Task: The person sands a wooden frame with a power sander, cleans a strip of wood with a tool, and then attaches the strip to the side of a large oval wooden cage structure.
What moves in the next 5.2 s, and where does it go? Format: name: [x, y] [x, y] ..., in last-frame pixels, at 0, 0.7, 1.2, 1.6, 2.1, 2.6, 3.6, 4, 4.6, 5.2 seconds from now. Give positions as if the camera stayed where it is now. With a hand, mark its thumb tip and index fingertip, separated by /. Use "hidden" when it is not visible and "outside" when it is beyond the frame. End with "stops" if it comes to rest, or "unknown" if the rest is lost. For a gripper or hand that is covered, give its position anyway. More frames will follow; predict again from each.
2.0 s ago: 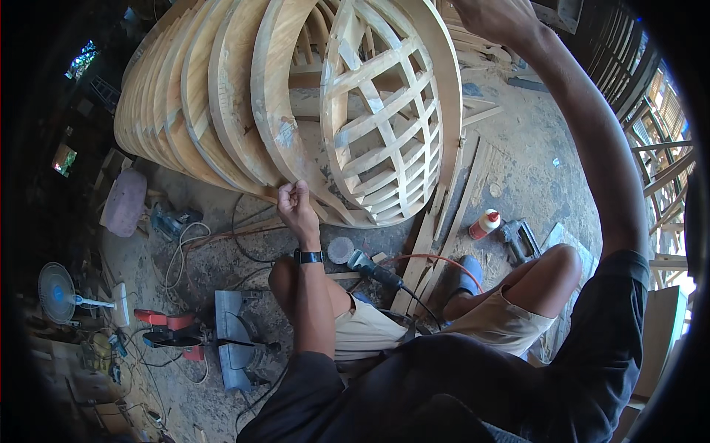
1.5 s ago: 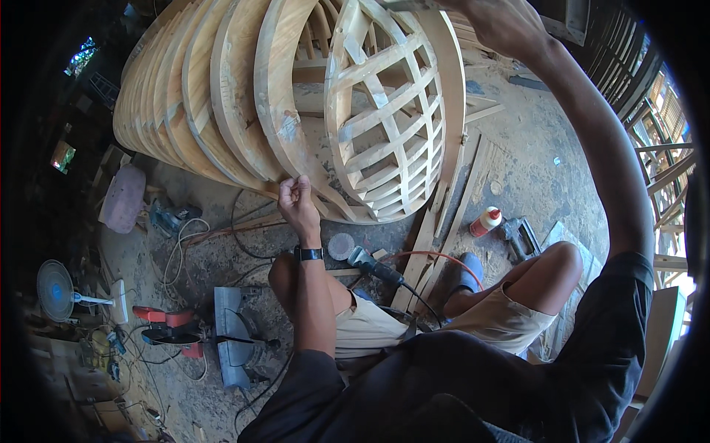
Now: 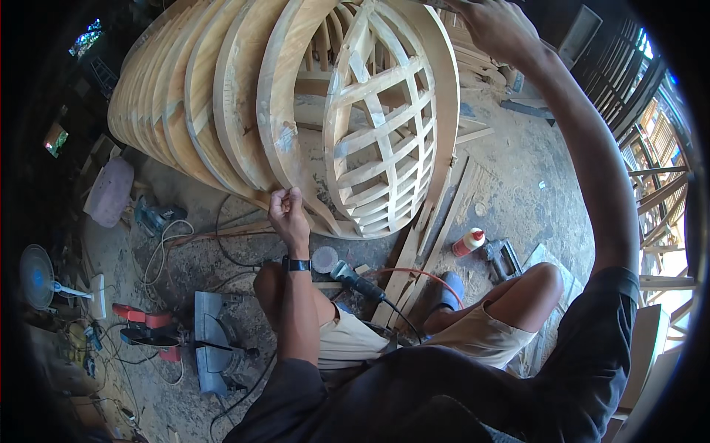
metal try square: [442, 4] [539, 13] [563, 21] [544, 66] [458, 64] [470, 25] [469, 69] [466, 103] [378, 200] [431, 99]
left hand: [294, 188]/[294, 191] [300, 188]/[299, 189] [300, 187]/[298, 189] [295, 188]/[294, 191] [294, 189]/[294, 192] [297, 188]/[296, 193] [286, 188]/[290, 192] [288, 188]/[290, 190] [345, 169]/[350, 164] [336, 120]/[320, 107]
right hand: [483, 21]/outside outside outside [441, 24]/[415, 8] [425, 60]/[392, 52] [494, 41]/[458, 24] [510, 92]/[476, 65] [473, 130]/[472, 100] [400, 223]/[401, 189] [445, 131]/[444, 100]

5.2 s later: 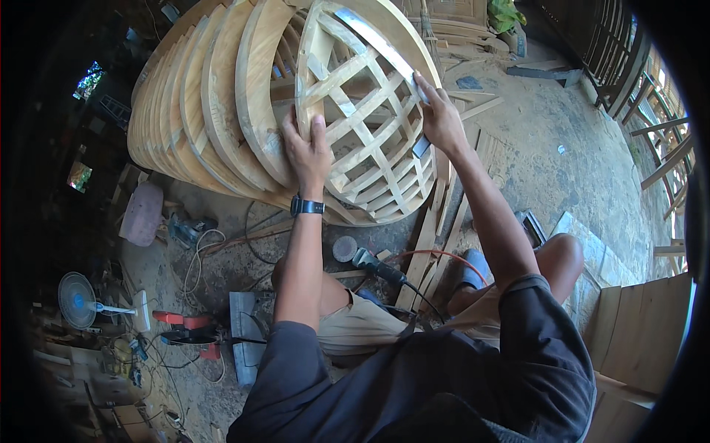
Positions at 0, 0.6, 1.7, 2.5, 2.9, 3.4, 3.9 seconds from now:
metal try square: [407, 78] [406, 125] [399, 166] [407, 63] [397, 81] [463, 58] [398, 112]
left hand: [312, 118]/[299, 109] [314, 119]/[326, 125] [312, 122]/[320, 131] [317, 121]/[329, 132] [318, 122]/[331, 134] [319, 123]/[331, 131] [321, 121]/[330, 126]
right hand: [428, 106]/[420, 77] [422, 145]/[416, 116] [392, 204]/[403, 181] [415, 87]/[399, 58] [411, 108]/[399, 75] [469, 80]/[458, 43] [408, 148]/[410, 116]

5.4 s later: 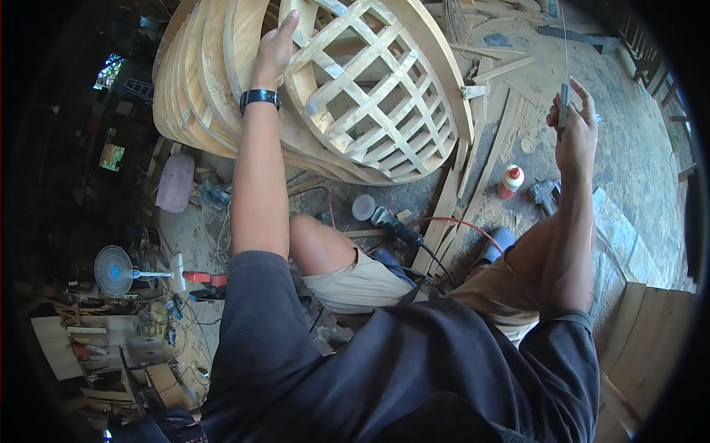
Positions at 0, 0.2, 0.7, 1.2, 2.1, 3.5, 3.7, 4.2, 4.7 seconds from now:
metal try square: [564, 94] [571, 96] [582, 105] [585, 112] [585, 126] [558, 116] [558, 120] [566, 119] [576, 126]
left hand: [295, 12]/[314, 28] [308, 15]/[316, 27] [314, 45]/[317, 36] [310, 20]/[318, 11] [224, 19]/[293, 13] [311, 18]/[307, 14] [310, 17]/[313, 19] [315, 20]/[320, 24] [309, 20]/[317, 23]
right hand: [563, 99]/[566, 83] [563, 96]/[565, 89] [573, 105]/[573, 103] [578, 114]/[579, 108] [586, 121]/[577, 119] [559, 114]/[555, 109] [554, 124]/[557, 117] [565, 126]/[565, 119] [575, 130]/[575, 126]

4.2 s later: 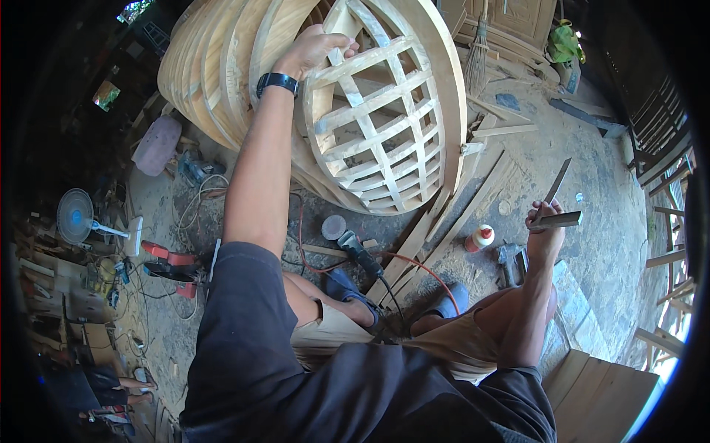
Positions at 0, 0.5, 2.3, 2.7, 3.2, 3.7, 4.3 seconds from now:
metal try square: [550, 199] [557, 207] [566, 209] [561, 206] [566, 209] [557, 203] [546, 196]
left hand: [352, 40]/[354, 44] [346, 37]/[352, 42] [308, 67]/[271, 40] [322, 89]/[279, 43] [304, 89]/[258, 62] [272, 137]/[262, 127] [266, 124]/[264, 116]
right hand: [547, 205]/[549, 198] [555, 211]/[556, 207] [564, 214]/[564, 207] [560, 210]/[560, 203] [562, 211]/[563, 207] [554, 208]/[555, 201] [545, 203]/[546, 196]

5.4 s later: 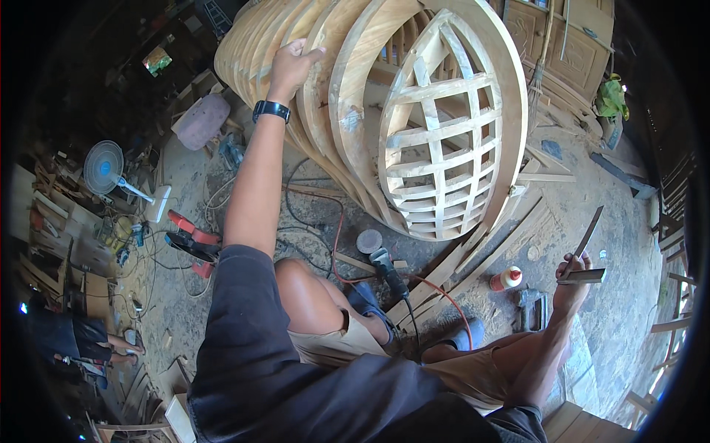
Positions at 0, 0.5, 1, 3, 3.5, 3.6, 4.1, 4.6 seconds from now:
metal try square: [581, 250] [584, 253] [589, 261] [467, 281] [451, 273] [440, 269] [454, 272] [481, 275]
left hand: [323, 48]/[318, 45] [328, 48]/[309, 48] [326, 46]/[296, 38] unknown
right hand: [577, 257]/[579, 250] [583, 262]/[586, 255] [586, 265]/[588, 258] [477, 292]/[470, 275] [462, 285]/[458, 270] [454, 279]/[451, 263] [461, 267]/[462, 254] [476, 217]/[473, 207]

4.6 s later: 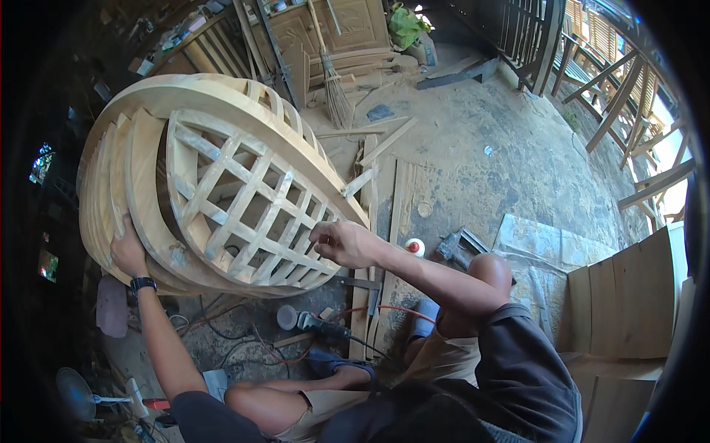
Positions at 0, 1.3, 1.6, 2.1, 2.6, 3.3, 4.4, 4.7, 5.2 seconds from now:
left hand: [127, 212]/[121, 228] [110, 255]/[109, 251] [107, 245]/[114, 244] [110, 265]/[114, 265] [114, 252]/[113, 247] [110, 251]/[111, 243] [114, 244]/[110, 235] [110, 232]/[110, 227] [116, 222]/[111, 230]
right hand: [322, 250]/[317, 241] [355, 215]/[356, 211] [355, 215]/[356, 208] [360, 215]/[350, 202] [368, 212]/[356, 199] [371, 214]/[359, 201] [355, 258]/[343, 254] [346, 272]/[341, 263] [359, 311]/[357, 314]

